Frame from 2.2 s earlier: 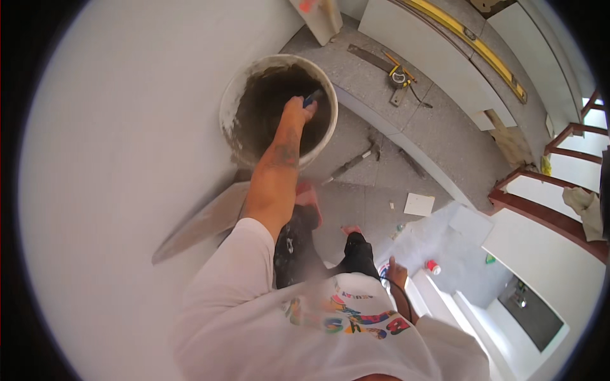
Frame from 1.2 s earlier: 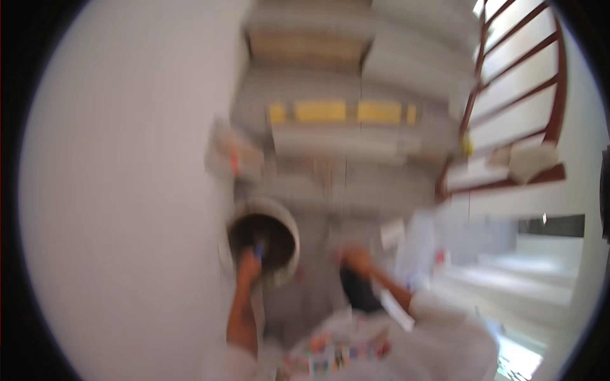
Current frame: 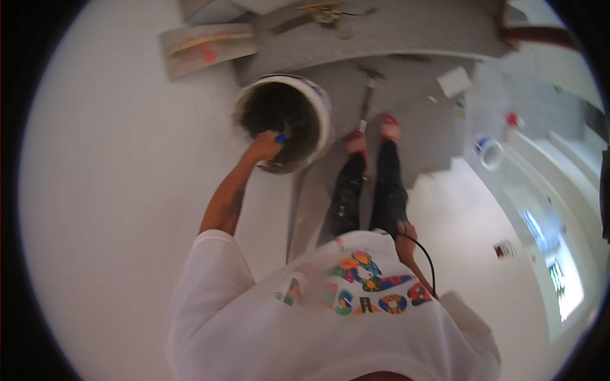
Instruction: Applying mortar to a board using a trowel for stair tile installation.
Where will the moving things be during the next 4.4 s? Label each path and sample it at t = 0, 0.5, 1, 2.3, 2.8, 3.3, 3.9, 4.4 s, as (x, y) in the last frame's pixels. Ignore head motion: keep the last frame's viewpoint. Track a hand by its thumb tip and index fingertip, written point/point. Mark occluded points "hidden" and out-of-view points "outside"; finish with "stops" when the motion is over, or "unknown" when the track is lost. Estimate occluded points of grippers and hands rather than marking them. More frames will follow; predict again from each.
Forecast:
blue-handled pointed trowel: (284, 135) (264, 114) (296, 133) (276, 136) stops
yellow tape measure: (326, 15) (326, 15) (326, 15) (326, 15) (307, 22) (292, 29) (285, 40) (285, 40)
metal try square: (303, 22) (303, 22) (303, 22) (303, 22) (268, 21) (263, 30) (250, 43) (250, 43)
orange-yellow pencil: (315, 6) (315, 6) (315, 6) (315, 6) (278, 14) (277, 27) stops
left hand: (279, 143)/(277, 141) (266, 111)/(269, 116) (298, 147)/(299, 141) (285, 86)/(275, 74) (318, 25)/(311, 8) (315, 34)/(297, 17) (192, 11)/(193, 18) (272, 12)/(245, 22)
right hand: (396, 224)/(396, 223) (299, 155)/(312, 136) (314, 136)/(314, 115) (423, 41)/(434, 34) (452, 4)/outside (411, 11)/(416, 2) outside (468, 23)/(480, 27)

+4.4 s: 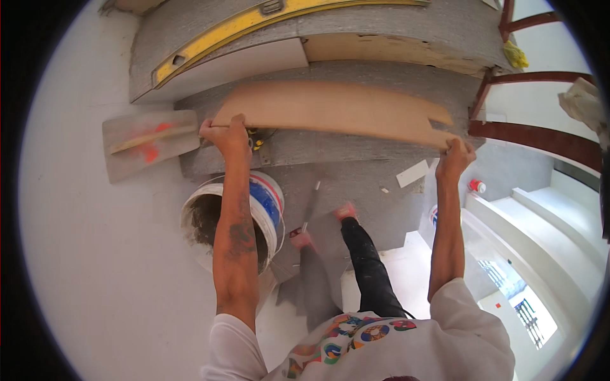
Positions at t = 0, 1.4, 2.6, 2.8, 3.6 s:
blue-handled pointed trowel: (232, 239) (232, 239) (244, 213) (254, 233) (246, 249)
long notched tile, white with terracotta back: (334, 109) (371, 129) stops
left hand: (239, 113)/(213, 117) (280, 189)/(278, 182) (244, 223)/(245, 219) (250, 245)/(253, 240) (255, 239)/(255, 241)
right hand: (449, 138)/(463, 139) (448, 190)/(449, 188) (343, 315)/(341, 312) (344, 318)/(342, 315) (261, 239)/(264, 225)

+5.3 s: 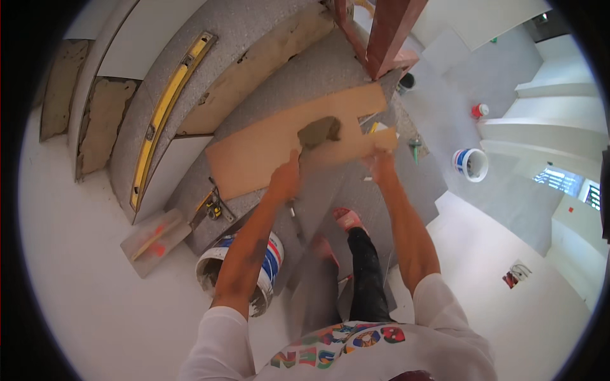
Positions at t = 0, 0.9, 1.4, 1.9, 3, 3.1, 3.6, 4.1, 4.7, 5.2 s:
blue-handled pointed trowel: (301, 155) (301, 168) (306, 164) (317, 168) (322, 179) (332, 176) (324, 156) (312, 205) (332, 194) (299, 194)
left hand: (303, 169)/(296, 157) (303, 168)/(308, 182) (307, 162)/(304, 178) (316, 162)/(318, 177) (308, 179)/(321, 192) (318, 178)/(330, 190) (329, 157)/(317, 170) (302, 212)/(309, 223) (320, 201)/(322, 210) (289, 207)/(289, 217)
right hand: (375, 142)/(373, 138) (388, 150)/(387, 146) (385, 151)/(385, 146) (392, 143)/(376, 146) (353, 292)/(353, 277) (356, 299)/(358, 281) (353, 291)/(357, 276) (360, 294)/(373, 277) (355, 294)/(360, 276) (354, 292)/(362, 275)

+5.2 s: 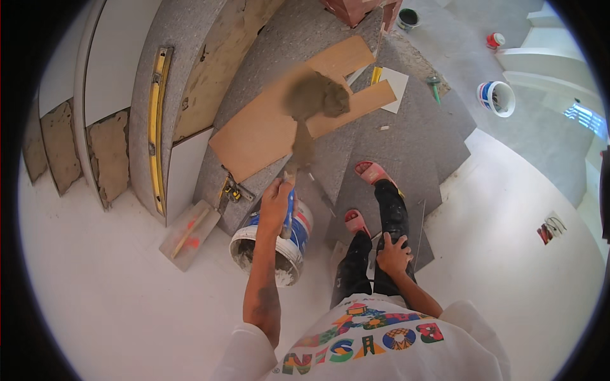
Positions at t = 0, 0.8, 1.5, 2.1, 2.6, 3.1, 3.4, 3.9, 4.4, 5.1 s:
blue-handled pointed trowel: (296, 169) (273, 155) (270, 147) (295, 159) (303, 174) (327, 157) (321, 157) (322, 151) (341, 147) (339, 112)
left hand: (292, 181)/(296, 190) (271, 162)/(265, 166) (258, 149)/(267, 162) (281, 168)/(298, 178) (293, 181)/(309, 190) (318, 161)/(335, 176) (311, 160)/(324, 173) (312, 152)/(329, 168) (328, 147)/(333, 164) (341, 115)/(323, 120)

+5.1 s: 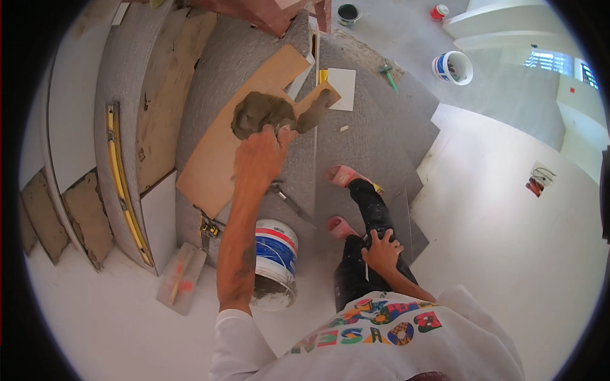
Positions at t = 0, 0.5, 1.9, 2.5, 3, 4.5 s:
blue-handled pointed trowel: (283, 127) (283, 135) (278, 138) (272, 151) (320, 160) (304, 134)
left hand: (285, 130)/(270, 139) (292, 143)/(276, 140) (288, 147)/(274, 150) (275, 167)/(263, 163) (326, 169)/(328, 173) (302, 143)/(301, 155)

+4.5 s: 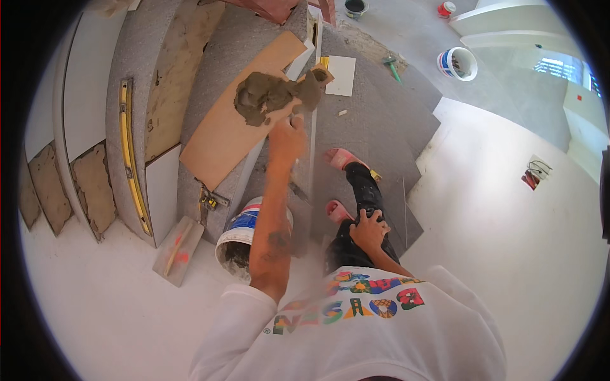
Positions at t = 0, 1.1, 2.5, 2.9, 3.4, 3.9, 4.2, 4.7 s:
blue-handled pointed trowel: (300, 109) (330, 139) (258, 111) (273, 133) (317, 126) (315, 123) (306, 147) (269, 116)
left hand: (298, 116)/(297, 127) (339, 150)/(329, 151) (255, 115)/(245, 125) (268, 135)/(272, 149) (314, 133)/(325, 143) (325, 137)/(316, 136) (313, 159)/(304, 158) (273, 129)/(269, 131)

